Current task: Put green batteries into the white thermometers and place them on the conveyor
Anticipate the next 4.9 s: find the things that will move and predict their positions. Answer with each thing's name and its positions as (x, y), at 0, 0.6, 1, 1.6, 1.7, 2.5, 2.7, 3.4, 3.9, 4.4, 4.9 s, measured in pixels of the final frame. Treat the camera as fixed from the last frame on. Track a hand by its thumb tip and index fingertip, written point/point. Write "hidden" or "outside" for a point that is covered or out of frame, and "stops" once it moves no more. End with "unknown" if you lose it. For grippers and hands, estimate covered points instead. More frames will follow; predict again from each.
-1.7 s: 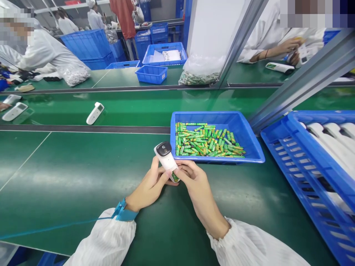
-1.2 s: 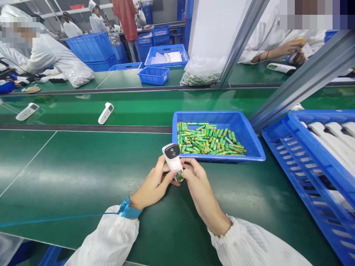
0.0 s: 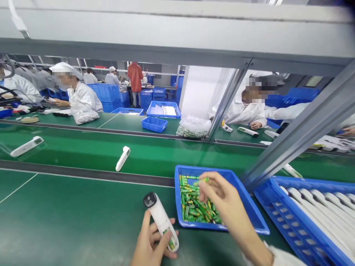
white thermometer: (161, 221) (164, 216) (166, 212) (206, 228) hidden (231, 159) (225, 161) (232, 171) (192, 152) (207, 154) (207, 154)
white thermometer: (123, 158) (123, 158) (123, 158) (123, 158) (123, 158) (123, 158) (123, 158) (123, 158) (123, 158) (203, 159) (221, 139)
green battery: hidden hidden hidden (203, 185) (200, 179) (214, 176) (216, 179) (217, 184) (163, 159) (176, 160) (202, 162)
right hand: (198, 182)/(198, 182) (196, 122)/(196, 123) (208, 200)/(200, 188) (200, 188)/(198, 190) (203, 182)/(194, 179) (219, 178)/(213, 179) (215, 178)/(215, 185) (214, 190)/(219, 191) (205, 207)/(204, 200) (200, 202)/(198, 200) (203, 197)/(200, 198)

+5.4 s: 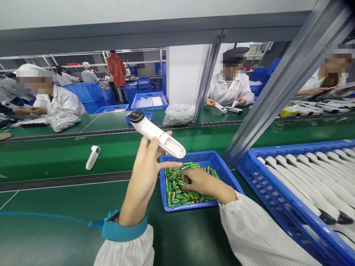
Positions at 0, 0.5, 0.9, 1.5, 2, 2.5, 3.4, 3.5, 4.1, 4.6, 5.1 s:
white thermometer: (158, 135) (159, 140) (183, 145) (191, 146) (187, 146) (191, 153) (149, 148) (153, 147) stops
white thermometer: (93, 157) (93, 157) (93, 157) (93, 157) (93, 157) (93, 157) (93, 157) (93, 157) (167, 139) (195, 148) (187, 147)
pair of green batteries: (185, 180) (187, 177) (195, 164) (202, 156) (201, 159) (201, 172) hidden hidden (151, 154) stops
pair of green batteries: hidden hidden hidden hidden hidden hidden (183, 169) (183, 171) (193, 159) (198, 169) (195, 169)
left hand: (160, 136)/(162, 128) (166, 140)/(164, 134) (198, 175)/(182, 141) (206, 168)/(185, 141) (200, 155)/(181, 139) (200, 160)/(186, 151) (140, 148)/(136, 146) (146, 148)/(141, 145) (169, 136)/(172, 137) (192, 141)/(198, 151) (206, 184)/(195, 143)
right hand: (185, 188)/(185, 185) (186, 185)/(187, 184) (189, 168)/(188, 170) (199, 157)/(195, 151) (195, 162)/(198, 164) (199, 169)/(198, 167) (183, 178)/(184, 172) (183, 178)/(185, 174) (192, 162)/(189, 162) (203, 166)/(192, 167) (203, 170)/(190, 173)

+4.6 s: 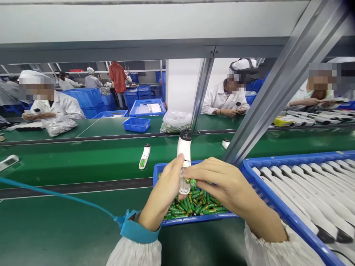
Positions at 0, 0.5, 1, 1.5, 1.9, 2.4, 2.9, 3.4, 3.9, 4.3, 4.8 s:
white thermometer: (185, 160) (180, 159) (181, 159) (183, 157) (184, 155) (184, 156) (185, 155) (182, 158) (175, 155) (176, 153) (178, 155)
pair of green batteries: (190, 181) (189, 181) (191, 179) (193, 173) (196, 179) (197, 175) (193, 180) (191, 179) (187, 175) (188, 177) (190, 179)
left hand: (185, 151)/(192, 161) (196, 197)/(188, 153) (200, 198)/(189, 154) (200, 181)/(186, 149) (203, 195)/(187, 150) (202, 181)/(185, 151) (197, 162)/(192, 155) (195, 165)/(186, 158) (192, 160)/(178, 147) (190, 157)/(182, 150) (195, 162)/(184, 151)
right hand: (194, 178)/(183, 179) (195, 182)/(181, 185) (195, 178)/(177, 181) (198, 173)/(184, 168) (196, 182)/(182, 171) (197, 178)/(189, 173) (192, 173)/(188, 170) (193, 176)/(190, 165) (193, 165)/(191, 164) (189, 168)/(186, 168) (191, 168)/(189, 175)

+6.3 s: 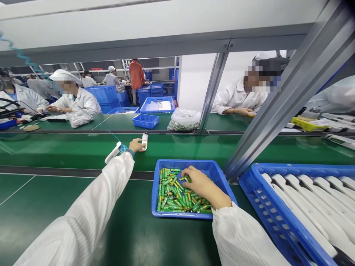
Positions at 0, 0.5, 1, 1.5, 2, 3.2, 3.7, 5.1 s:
white thermometer: (145, 141) (227, 145) stops
white thermometer: (113, 153) (124, 150) (134, 179) (135, 190) (124, 192) (116, 193) (117, 193) (140, 149)
pair of green batteries: (144, 145) (153, 152) stops
pair of green batteries: (184, 178) (187, 180) (186, 176) (103, 223) (101, 217) (101, 221) (113, 214) (140, 155)
left hand: (147, 140)/(145, 140) (126, 156)/(123, 150) (126, 180)/(140, 178) (138, 189)/(149, 182) (144, 217)/(140, 184) (140, 197)/(136, 177) (135, 192)/(129, 180) (139, 146)/(134, 150)
right hand: (186, 183)/(182, 178) (186, 180)/(185, 179) (185, 174)/(182, 170) (144, 204)/(138, 208) (143, 209)/(135, 214) (139, 205)/(134, 203) (181, 172)/(178, 169) (187, 176)/(181, 177)

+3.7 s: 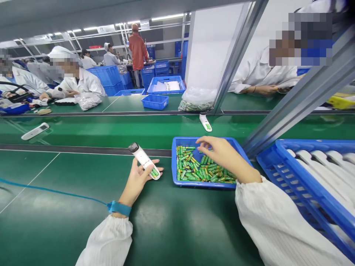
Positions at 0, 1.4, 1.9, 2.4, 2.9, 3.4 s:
white thermometer: (145, 161) (155, 126) (177, 123) stops
pair of green batteries: (154, 173) (156, 131) (179, 128) stops
left hand: (155, 165)/(147, 156) (150, 126)/(146, 129) (156, 160)/(153, 160) (146, 160)/(148, 161) (151, 163)/(153, 165) (158, 171)/(158, 173)
right hand: (198, 148)/(194, 146) (203, 153)/(196, 154) (197, 154)/(193, 156) (206, 164)/(199, 156) (205, 176)/(203, 165) (202, 177)/(204, 170)

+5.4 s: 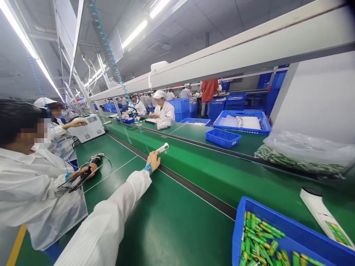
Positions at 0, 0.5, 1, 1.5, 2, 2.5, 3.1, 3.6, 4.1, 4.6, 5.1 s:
white thermometer: (161, 149) (167, 150) (202, 175) outside outside outside (277, 258) (280, 259) (289, 258) outside (314, 263)
left hand: (164, 156)/(162, 153) (168, 151)/(166, 150) (191, 184)/(197, 178) (241, 229)/(257, 225) outside/(243, 224) outside/(246, 227) outside/(252, 234) outside/(260, 244) outside/(282, 264) outside/(265, 245) outside/(272, 255)

